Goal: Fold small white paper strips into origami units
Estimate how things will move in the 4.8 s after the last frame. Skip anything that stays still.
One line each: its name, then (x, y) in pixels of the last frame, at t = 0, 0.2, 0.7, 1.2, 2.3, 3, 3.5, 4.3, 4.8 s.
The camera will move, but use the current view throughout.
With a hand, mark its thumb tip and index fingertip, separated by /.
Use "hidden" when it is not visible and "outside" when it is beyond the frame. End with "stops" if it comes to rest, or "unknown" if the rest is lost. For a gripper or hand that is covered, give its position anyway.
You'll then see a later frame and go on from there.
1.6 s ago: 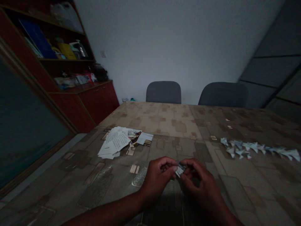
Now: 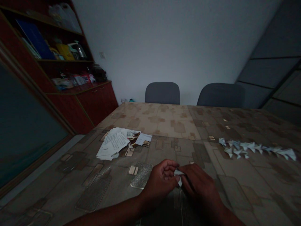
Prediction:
left hand: (183, 180)/(178, 168) (184, 181)/(179, 169) (180, 170)/(181, 170) (183, 183)/(180, 173) (178, 180)/(182, 174) (177, 172)/(180, 175) (178, 175)/(177, 174) (180, 170)/(175, 170) (178, 171)/(175, 171)
right hand: (184, 175)/(178, 175) (184, 175)/(178, 175) (185, 175)/(181, 178) (186, 178)/(182, 180) (183, 179)/(179, 178) (184, 176)/(180, 180) (182, 177)/(178, 177) (185, 174)/(181, 173) (183, 173)/(180, 173)

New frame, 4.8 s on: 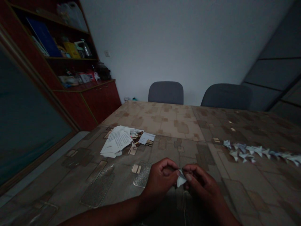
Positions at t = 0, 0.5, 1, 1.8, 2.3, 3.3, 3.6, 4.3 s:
left hand: (182, 172)/(178, 172) (183, 178)/(183, 176) (182, 176)/(184, 179) (185, 171)/(179, 174) (186, 173)/(180, 175) (182, 173)/(180, 176) (182, 174)/(180, 177) (183, 175)/(182, 179)
right hand: (187, 174)/(183, 174) (187, 175)/(185, 181) (186, 176)/(185, 180) (187, 172)/(185, 179) (184, 175)/(185, 180) (186, 175)/(187, 183) (184, 174)/(185, 180) (185, 176)/(186, 180)

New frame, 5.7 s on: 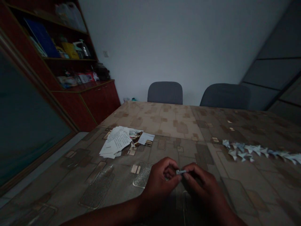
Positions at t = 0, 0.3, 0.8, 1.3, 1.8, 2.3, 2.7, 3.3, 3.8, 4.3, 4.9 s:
left hand: (181, 177)/(179, 173) (180, 177)/(180, 175) (182, 174)/(178, 175) (181, 169)/(175, 166) (180, 167)/(174, 161) (181, 170)/(175, 161) (182, 173)/(177, 162) (181, 169)/(176, 161) (180, 167)/(177, 159) (182, 169)/(177, 173) (182, 171)/(180, 171)
right hand: (184, 174)/(183, 179) (184, 176)/(182, 177) (183, 174)/(185, 178) (179, 177)/(182, 169) (186, 168)/(183, 169) (181, 178)/(183, 171) (182, 179)/(183, 170) (180, 176)/(185, 182) (180, 173)/(185, 185) (183, 177)/(188, 187) (183, 176)/(190, 187)

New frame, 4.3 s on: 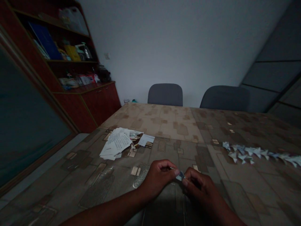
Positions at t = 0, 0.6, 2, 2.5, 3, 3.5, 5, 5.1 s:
small folded white paper: (180, 176) (182, 177) (180, 177) (181, 172) (181, 170) (183, 172) (182, 168) (181, 168)
right hand: (183, 179)/(188, 190) (183, 178)/(190, 190) (182, 174)/(186, 182) (185, 173)/(187, 179) (190, 178)/(186, 179) (190, 172)/(187, 175) (188, 171)/(188, 179) (186, 172)/(187, 179)

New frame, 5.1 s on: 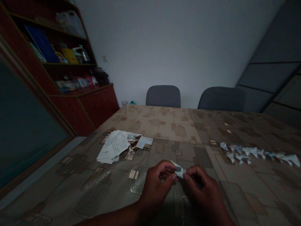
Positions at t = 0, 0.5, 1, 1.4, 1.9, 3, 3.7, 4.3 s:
left hand: (178, 175)/(178, 172) (181, 179)/(178, 178) (180, 180)/(182, 174) (177, 177)/(180, 173) (175, 176)/(180, 174) (174, 175)/(178, 171) (176, 179)/(182, 178) (176, 183)/(180, 173)

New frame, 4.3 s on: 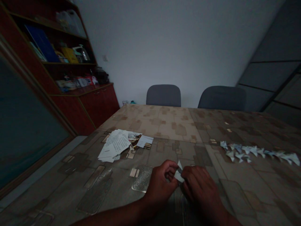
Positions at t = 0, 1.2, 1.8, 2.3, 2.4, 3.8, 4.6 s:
small folded white paper: (179, 173) (180, 178) (180, 179) (180, 176) (181, 176) (181, 180) (180, 182)
left hand: (176, 181)/(181, 171) (181, 179)/(181, 172) (180, 179)/(180, 173) (178, 184)/(180, 167) (179, 183)/(182, 170) (180, 178)/(187, 175) (182, 178)/(182, 179)

